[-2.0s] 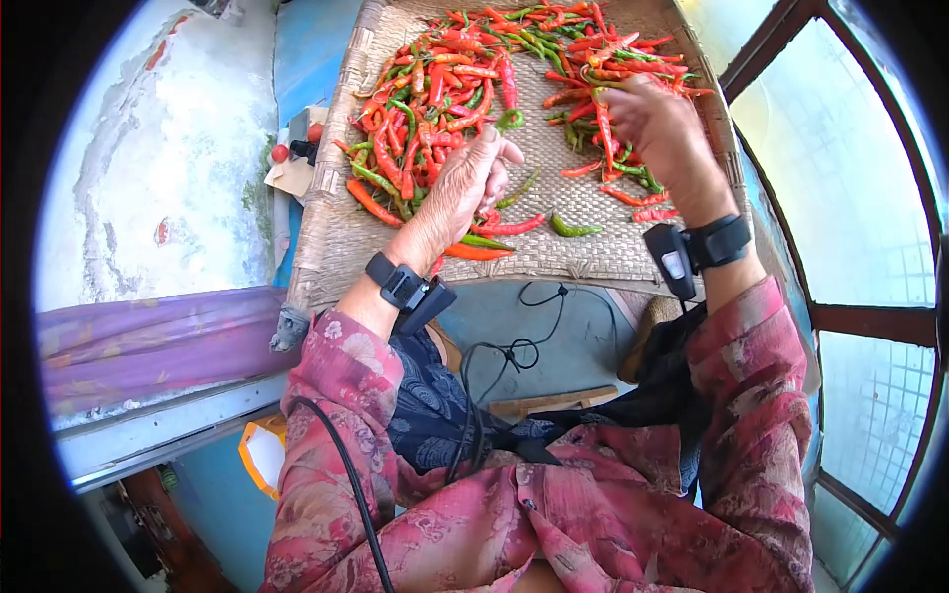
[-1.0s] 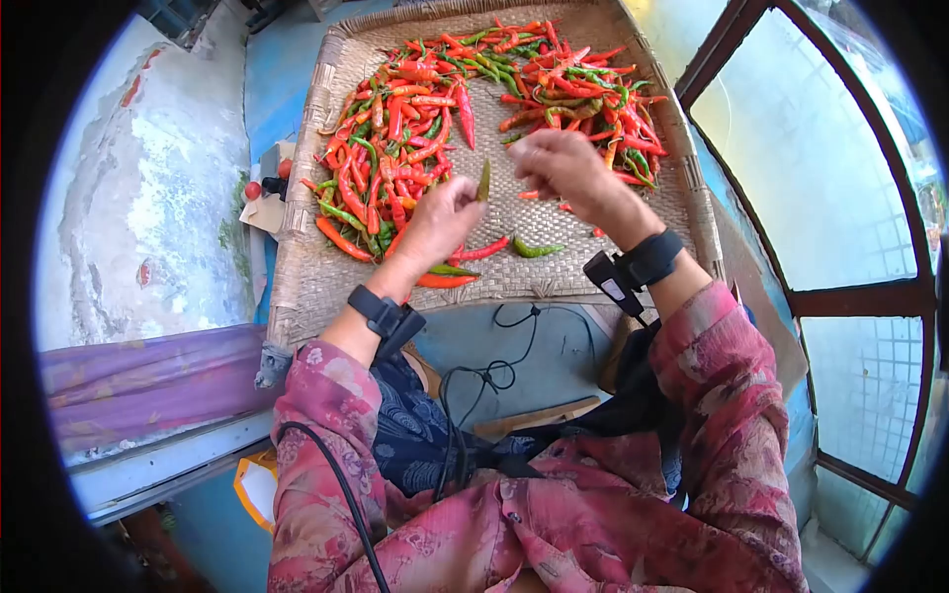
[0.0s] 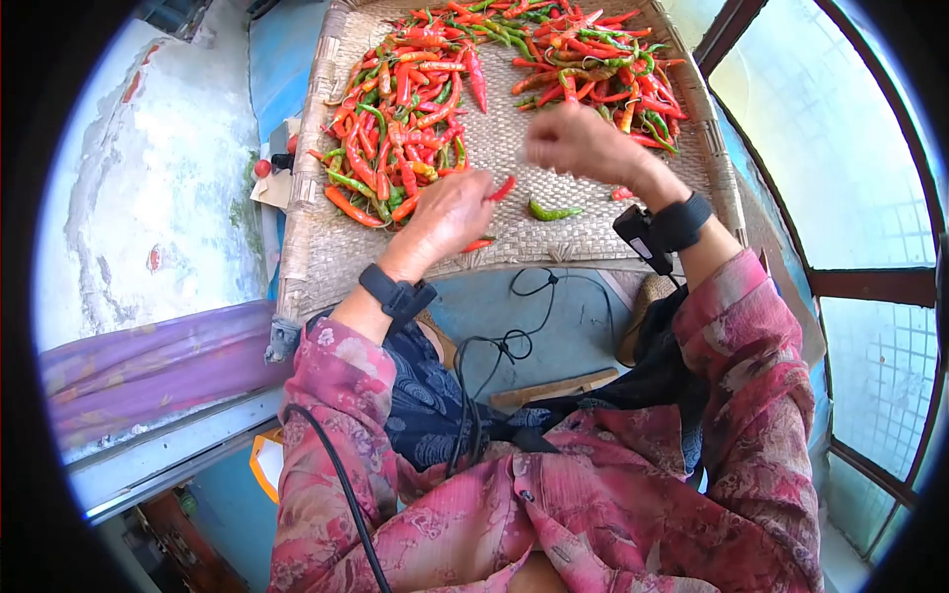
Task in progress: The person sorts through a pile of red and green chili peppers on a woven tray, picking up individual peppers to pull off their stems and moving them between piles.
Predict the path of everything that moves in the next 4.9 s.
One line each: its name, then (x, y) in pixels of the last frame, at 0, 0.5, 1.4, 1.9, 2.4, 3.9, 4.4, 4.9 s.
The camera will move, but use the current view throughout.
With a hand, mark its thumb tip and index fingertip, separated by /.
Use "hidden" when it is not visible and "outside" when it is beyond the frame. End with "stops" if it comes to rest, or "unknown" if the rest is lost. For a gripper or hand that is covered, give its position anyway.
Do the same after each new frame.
slender red chili: (501, 190) (446, 124) (625, 25) hidden hidden hidden hidden hidden
curved green chili: (553, 212) (525, 147) hidden hidden hidden hidden hidden hidden
orange-red chili: (477, 245) (477, 245) (477, 245) (517, 169) (561, 92) hidden hidden hidden
straight green chili: (464, 235) (464, 235) (464, 235) (456, 199) (448, 159) hidden (627, 201) (627, 201)
long orange-red chili: hidden hidden hidden hidden hidden (492, 158) (602, 136) (602, 136)
brownish chili: hidden hidden hidden hidden hidden hidden (450, 138) (485, 149)
left hand: (489, 200)/(478, 194) (456, 151)/(448, 147) (458, 228)/(455, 217) (460, 193)/(447, 179) (430, 127)/(451, 137) (458, 150)/(451, 138) (452, 157)/(442, 134) (479, 164)/(474, 148)
right hand: (524, 150)/(538, 156) (532, 155)/(548, 159) (620, 21)/(613, 33) (497, 170)/(502, 169) (584, 104)/(593, 113) (519, 126)/(524, 124) (589, 83)/(593, 61) (514, 152)/(521, 145)

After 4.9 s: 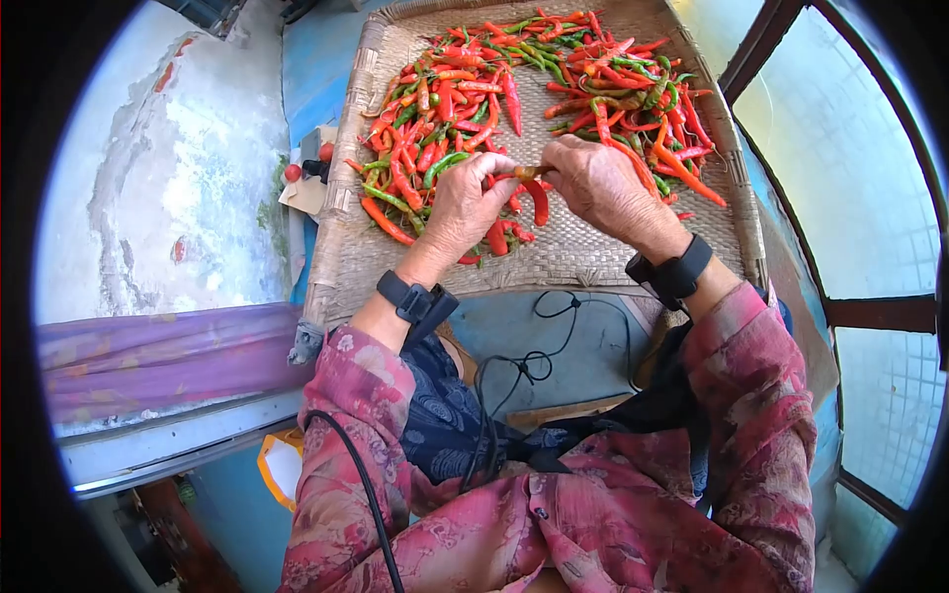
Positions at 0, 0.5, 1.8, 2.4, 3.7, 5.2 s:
curved red chili: (537, 200) (540, 175) (655, 191) (655, 191) hidden hidden
tapered red chili: hidden hidden (495, 157) (672, 126) hidden hidden
bent green chili: hidden hidden (519, 218) (519, 218) (546, 176) (690, 175)
short red chili: hidden hidden hidden hidden (519, 231) (525, 183)
left hand: (515, 186)/(511, 170) (517, 164)/(513, 157) (474, 137)/(474, 122) (514, 200)/(506, 182) (526, 182)/(525, 166) (532, 199)/(534, 190)
right hand: (550, 177)/(557, 171) (567, 176)/(570, 159) (648, 139)/(658, 132) (687, 137)/(692, 135) (574, 179)/(584, 172) (576, 170)/(569, 148)

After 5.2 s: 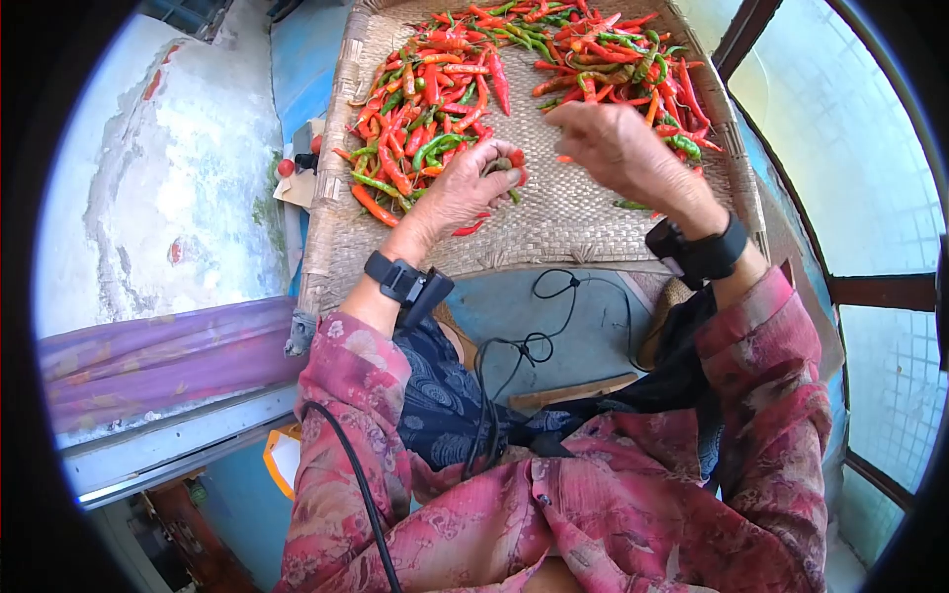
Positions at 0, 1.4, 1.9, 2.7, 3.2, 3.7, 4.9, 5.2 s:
curved orange chili: hidden hidden hidden (526, 164) (574, 143) (625, 124) stops
curled green chili: hidden hidden hidden (486, 137) (512, 140) (509, 156) hidden hidden
bright red chili: hidden hidden hidden (544, 172) (544, 172) (544, 172) (534, 181) (524, 170)
left hand: (520, 176)/(522, 167) (492, 166)/(478, 135) (480, 183)/(487, 163) (483, 150)/(479, 142) (503, 153)/(508, 143) (515, 174)/(513, 158) (489, 180)/(500, 153) (489, 177)/(489, 168)
right hand: (564, 143)/(555, 122) (584, 120)/(570, 117) (594, 129)/(602, 126) (558, 126)/(552, 117) (556, 131)/(560, 113) (615, 68)/(607, 59) (563, 188)/(552, 180) (538, 175)/(531, 167)

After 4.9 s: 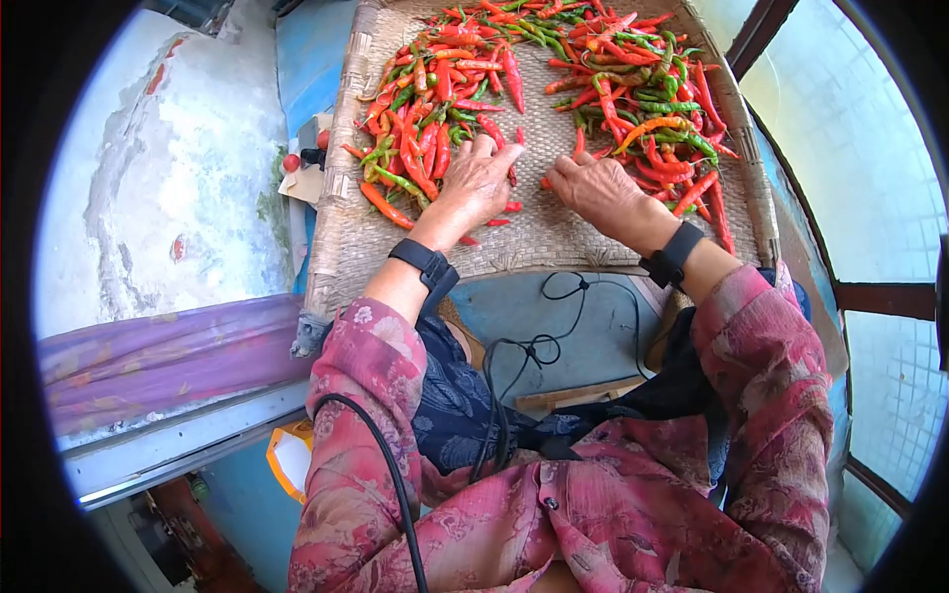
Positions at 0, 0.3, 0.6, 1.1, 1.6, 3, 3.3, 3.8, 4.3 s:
pointed red chili: hidden (512, 153) (512, 153) (539, 117) (501, 117) hidden hidden hidden hidden
red chili: hidden hidden hidden hidden hidden (511, 149) (541, 154) (555, 128) hidden
left hand: (502, 180)/(514, 152) (503, 177)/(503, 167) (495, 151)/(494, 141) (530, 152)/(530, 144) (507, 137)/(511, 127) (520, 177)/(503, 144) (517, 186)/(526, 169) (495, 137)/(502, 129) (536, 148)/(540, 132)
right hand: (578, 190)/(566, 181) (554, 177)/(547, 168) (648, 66)/(656, 59) (537, 170)/(541, 170) (670, 73)/(678, 65) (676, 82)/(691, 81) (609, 115)/(613, 104) (601, 122)/(594, 114) (544, 175)/(554, 160)

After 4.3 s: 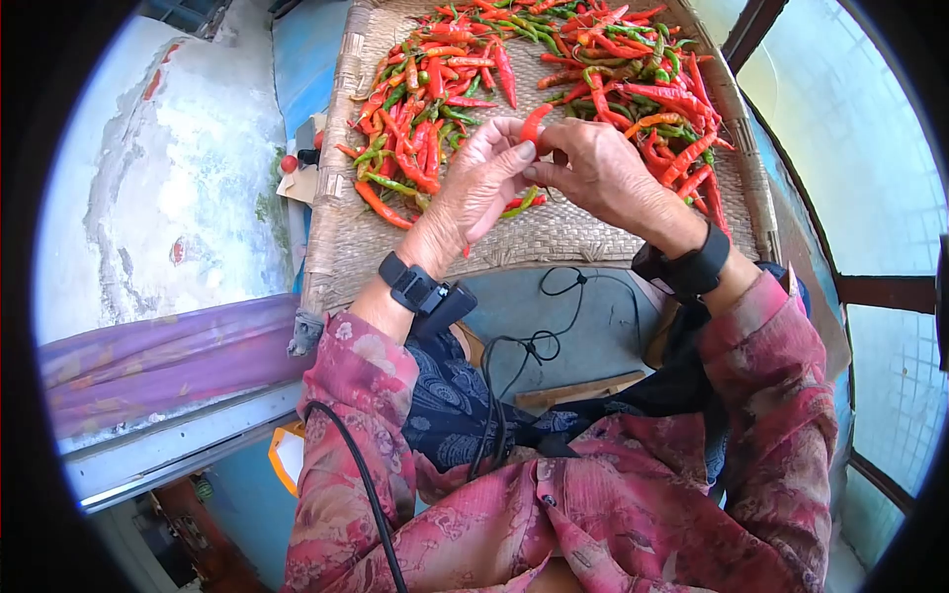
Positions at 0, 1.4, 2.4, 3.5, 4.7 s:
hooked red chili: (534, 123) (645, 149) hidden hidden hidden
yellow-green chili: (522, 203) (456, 118) (688, 125) (688, 125) hidden
left hand: (525, 142)/(530, 126) (473, 130)/(488, 135) (525, 161)/(526, 150) (521, 169)/(513, 169) (517, 129)/(518, 98)
right hand: (534, 169)/(544, 154) (654, 121)/(650, 100) (545, 161)/(552, 127) (557, 159)/(554, 131) (644, 94)/(649, 93)

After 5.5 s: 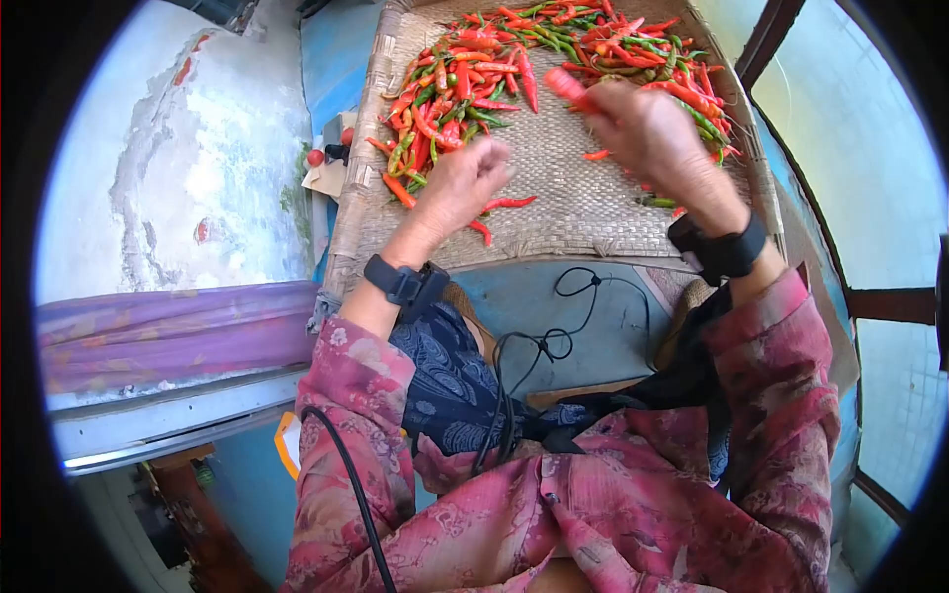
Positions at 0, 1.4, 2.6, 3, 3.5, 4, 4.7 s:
long light green chili: hidden (502, 131) (544, 121) (552, 154) (562, 198) stops
small curved red chili: (482, 231) (482, 231) (482, 231) (482, 231) (482, 231) (512, 170) hidden
left hand: (514, 174)/(503, 163) (520, 168)/(516, 161) (526, 181)/(529, 172) (495, 177)/(493, 168) (459, 195)/(464, 184) (498, 184)/(495, 174) (439, 159)/(402, 117)
right hand: (593, 114)/(596, 107) (560, 157)/(563, 147) (571, 137)/(586, 135) (606, 128)/(604, 93) (616, 108)/(610, 97) (566, 166)/(568, 134) (682, 67)/(690, 44)

